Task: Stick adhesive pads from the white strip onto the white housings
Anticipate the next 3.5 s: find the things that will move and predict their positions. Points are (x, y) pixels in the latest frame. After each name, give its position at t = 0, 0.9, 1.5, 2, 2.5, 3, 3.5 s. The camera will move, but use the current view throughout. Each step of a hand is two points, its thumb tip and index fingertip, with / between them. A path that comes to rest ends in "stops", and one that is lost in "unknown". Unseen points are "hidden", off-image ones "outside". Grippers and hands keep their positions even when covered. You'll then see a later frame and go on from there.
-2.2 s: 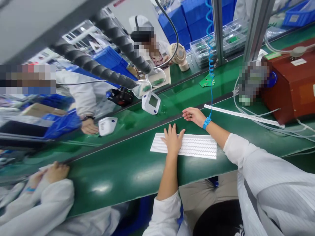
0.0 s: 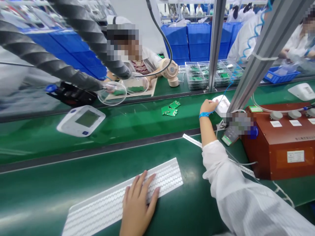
white plastic housing: (222, 105) (215, 105) (196, 106) (183, 134) (188, 141) stops
left hand: (154, 190)/(155, 175) (159, 186)/(159, 173) (161, 181)/(162, 168) (163, 178)/(164, 166) (162, 165)/(165, 164) (177, 148)/(175, 134) (175, 147)/(175, 133)
right hand: (206, 102)/(215, 95) (205, 104)/(216, 95) (191, 105)/(206, 94) (173, 136)/(183, 117) (179, 168)/(175, 170) (182, 175)/(178, 179) (183, 174)/(180, 176)

